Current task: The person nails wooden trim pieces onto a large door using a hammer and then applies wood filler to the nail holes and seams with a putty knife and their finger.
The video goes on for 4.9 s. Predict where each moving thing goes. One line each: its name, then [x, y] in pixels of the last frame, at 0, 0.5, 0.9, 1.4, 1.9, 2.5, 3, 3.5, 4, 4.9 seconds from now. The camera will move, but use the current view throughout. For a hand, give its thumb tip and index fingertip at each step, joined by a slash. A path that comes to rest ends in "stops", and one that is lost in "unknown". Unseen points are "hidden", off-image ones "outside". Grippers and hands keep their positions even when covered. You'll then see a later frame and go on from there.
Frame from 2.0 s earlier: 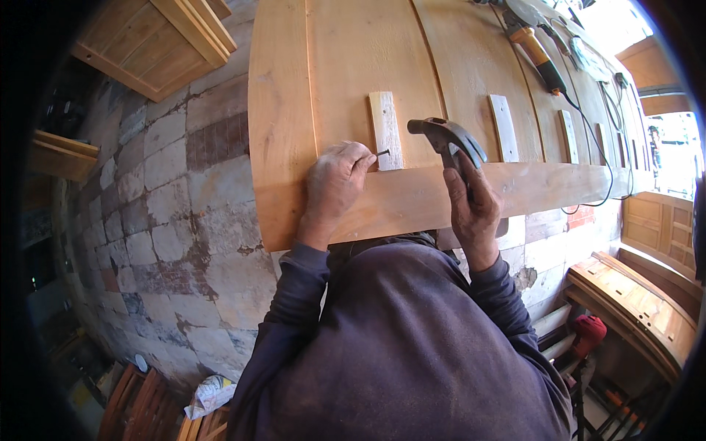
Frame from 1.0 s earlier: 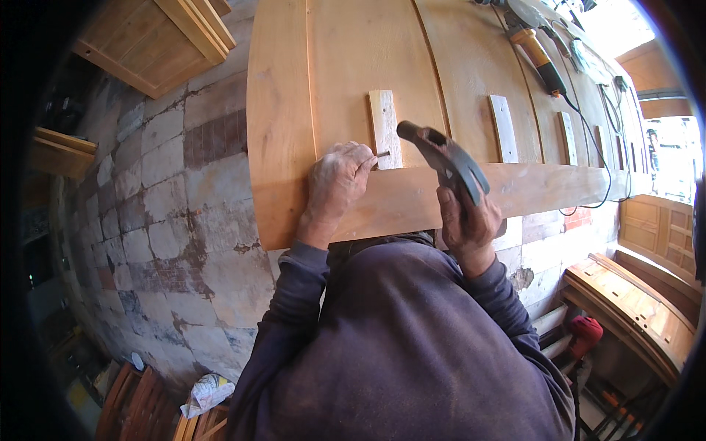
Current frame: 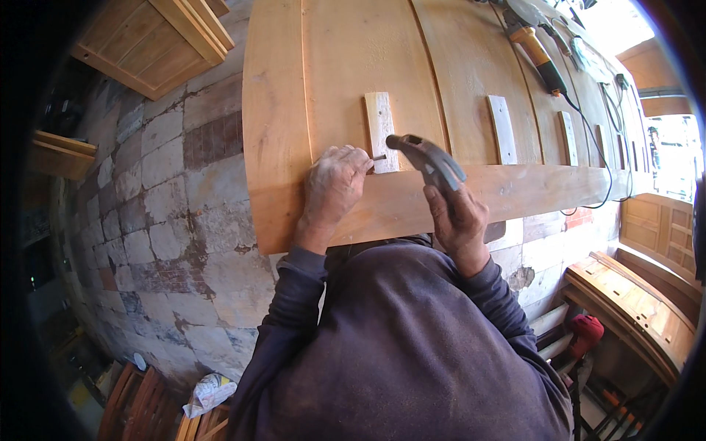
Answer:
claw hammer: [432, 169] [427, 169] [449, 152] [455, 178] [426, 199] [424, 205] [391, 202] [362, 191] [362, 191] hidden
large steel nail: [377, 159] [376, 159] [377, 160] [322, 125] [347, 139] hidden hidden [418, 108] [594, 181] hidden
orange corded angle grinder: [535, 53] [535, 53] [535, 53] [535, 53] [535, 53] [535, 53] [535, 53] [535, 53] [535, 53] [560, 52]
left hand: [371, 162]/[363, 163] [371, 163]/[363, 164] [369, 163]/[362, 164] [317, 136]/[319, 144] [345, 150]/[340, 152] [451, 208]/[451, 203] [438, 169]/[433, 169] [415, 113]/[412, 112] [588, 177]/[590, 175] [592, 86]/[587, 81]
right hand: [427, 189]/[433, 170] [426, 192]/[431, 173] [447, 178]/[454, 157] [468, 199]/[462, 187] [434, 236]/[456, 209] [435, 288]/[453, 277] [458, 287]/[466, 283] [529, 261]/[518, 258] [571, 213]/[558, 201] unknown

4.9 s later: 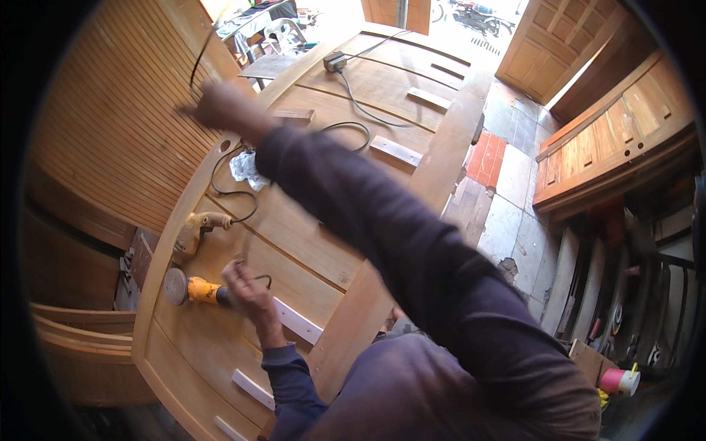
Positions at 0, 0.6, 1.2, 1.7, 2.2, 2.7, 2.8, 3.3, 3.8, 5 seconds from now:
large steel nail: hidden hidden [328, 265] [452, 338] [530, 375] [569, 390] [574, 392] stops
small tin of wood filler: [588, 387] [588, 387] [588, 387] [588, 387] [588, 387] [588, 387] [588, 387] [588, 387] [588, 387] [556, 399]
round metal tin lid: hidden hidden hidden [591, 387] [591, 387] [591, 387] [591, 387] [591, 387] [591, 387] [560, 402]
left hand: [238, 270]/[236, 266] [206, 299]/[203, 301] [327, 269]/[331, 267] [313, 264]/[310, 262] [503, 328]/[502, 323] [564, 386]/[566, 386] [568, 388]/[570, 389] [572, 389]/[574, 385] [579, 387]/[592, 374] [557, 404]/[566, 395]
right hand: [183, 115]/[198, 70] [415, 281]/[413, 263] [447, 352]/[455, 342] [457, 381]/[465, 377] [482, 410]/[483, 409] [457, 426]/[463, 426] [450, 427]/[457, 425] outside outside [533, 431]/[540, 429]

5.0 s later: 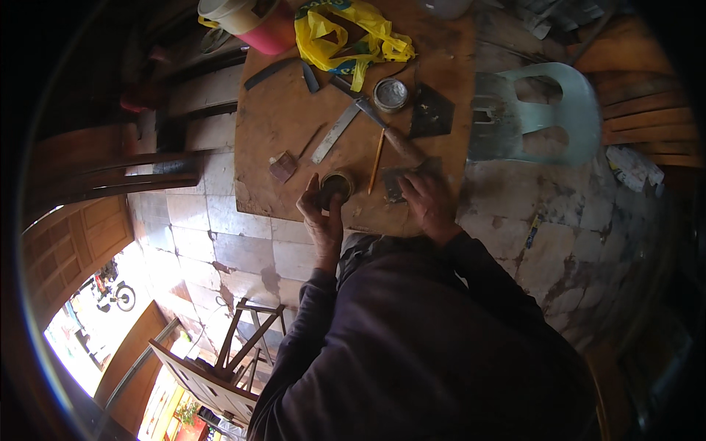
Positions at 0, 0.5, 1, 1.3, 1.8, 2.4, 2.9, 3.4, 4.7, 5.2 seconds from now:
small tin of wood filler: [338, 184] [342, 183] [351, 181] [358, 197] [352, 196] [345, 188] [355, 191] [373, 193] [378, 195] [342, 190]
round metal tin lid: [333, 193] [301, 193] stops
left hand: [340, 196]/[317, 190] [293, 195]/[287, 193] [359, 196]/[335, 170] [358, 215]/[349, 188] [356, 216]/[338, 187] [357, 209]/[321, 186] [366, 193]/[336, 179] [371, 203]/[357, 184] [377, 202]/[360, 185] [363, 187]/[321, 184]
right hand: [409, 197]/[403, 181] [422, 196]/[418, 187] [351, 220]/[355, 188] [367, 230]/[366, 207] [355, 237]/[350, 212] [430, 199]/[429, 188] [380, 211]/[370, 191] [378, 226]/[379, 220] [371, 220]/[376, 213] [409, 207]/[398, 186]

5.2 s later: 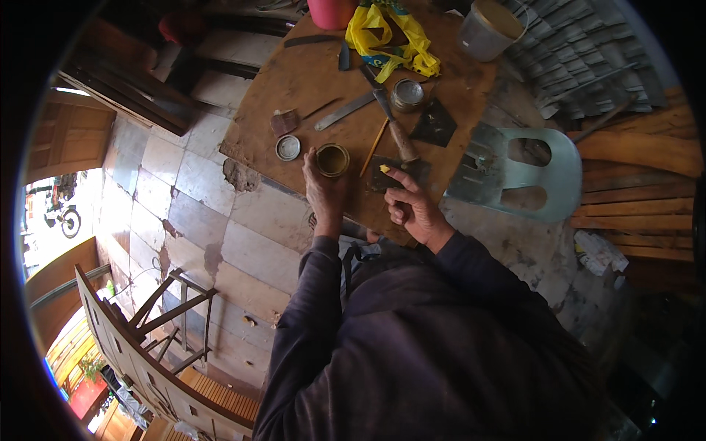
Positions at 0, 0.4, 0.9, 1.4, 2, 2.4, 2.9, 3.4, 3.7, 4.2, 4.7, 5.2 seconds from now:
wooden-handled chisel: [396, 130] [396, 130] [396, 130] [395, 144] stops
square metal scraper blade: [397, 174] [401, 178] [397, 193] [400, 195] [389, 218] [390, 196] [380, 213] [376, 181] [378, 188] [381, 195] [364, 187] [343, 192]
square metal scraper blade: hidden hidden hidden hidden [421, 177] [421, 177] [421, 177] [421, 177] [421, 177] [421, 177] [421, 177] [407, 185]
left hand: [351, 169]/[314, 150] [386, 189]/[380, 155] [380, 199]/[371, 180] [385, 188]/[378, 182] [383, 196]/[379, 198] [358, 185]/[357, 179] [360, 203]/[390, 205] [354, 182]/[362, 175] [355, 187]/[365, 182] [359, 190]/[368, 187] [344, 188]/[351, 183] [319, 203]/[320, 193]
right hand: [393, 191]/[386, 174] [419, 198]/[415, 184] [429, 187]/[432, 172] [410, 164]/[409, 151] [417, 158]/[426, 141] [404, 186]/[409, 155] [402, 198]/[391, 150] [408, 202]/[396, 185] [406, 206]/[399, 190] [417, 210]/[407, 205] [423, 197]/[422, 184] [405, 202]/[423, 166]

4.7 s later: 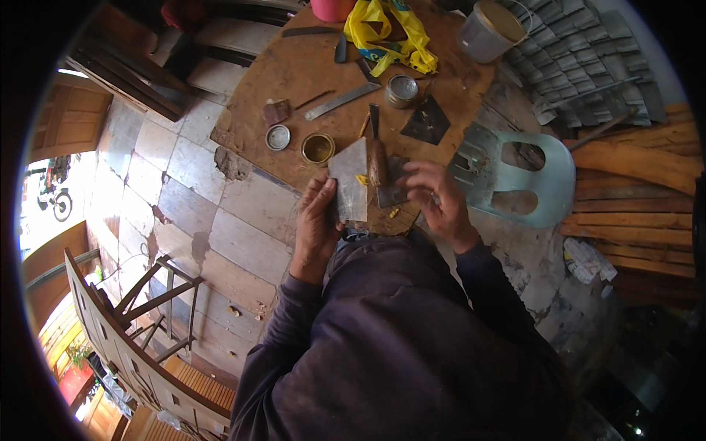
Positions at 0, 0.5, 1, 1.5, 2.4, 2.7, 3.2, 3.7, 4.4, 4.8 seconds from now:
square metal scraper blade: [349, 181] [328, 185] [318, 206] [306, 225] [203, 288] [189, 305] [163, 306] [164, 315] [161, 373] [167, 380]
square metal scraper blade: [393, 185] [394, 181] [399, 169] [405, 175] [164, 350] [157, 365] [131, 343] [130, 335] [109, 349] [99, 348]
left hand: [329, 181]/[336, 176] [303, 195]/[305, 185] [299, 209]/[297, 202] [289, 229]/[291, 222] [206, 301]/[204, 291] [195, 317]/[199, 312] [171, 314]/[172, 309] [168, 320]/[171, 320] [167, 378]/[165, 377] [170, 384]/[171, 385]
right hand: [409, 194]/[409, 181] [391, 198]/[412, 163] [396, 195]/[417, 154] [422, 178]/[432, 176] [220, 292]/[200, 290] [194, 311]/[185, 320] [161, 298]/[159, 308] [153, 296]/[152, 304] [113, 326]/[115, 326] [105, 334]/[107, 336]

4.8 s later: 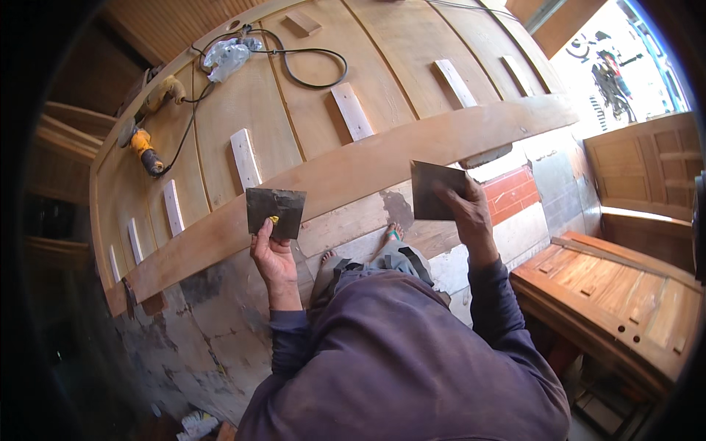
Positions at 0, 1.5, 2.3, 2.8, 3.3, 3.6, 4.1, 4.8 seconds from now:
square metal scraper blade: [275, 213] [290, 200] [291, 197] [290, 196] [294, 198] [295, 197] [271, 210] [268, 211]
square metal scraper blade: [438, 191] [373, 147] [373, 128] [373, 137] [376, 131] [387, 119] stops
left hand: [265, 222]/[263, 214] [283, 209]/[276, 204] [284, 204]/[278, 203] [284, 203]/[278, 203] [287, 207]/[281, 204] [287, 206]/[281, 203] [268, 220]/[262, 219] [267, 218]/[258, 219]
right hand: [439, 184]/[433, 170] [391, 149]/[373, 140] [389, 131]/[371, 125] [391, 140]/[372, 134] [393, 132]/[377, 131] [394, 127]/[374, 121] [392, 125]/[372, 124] [384, 129]/[369, 125]

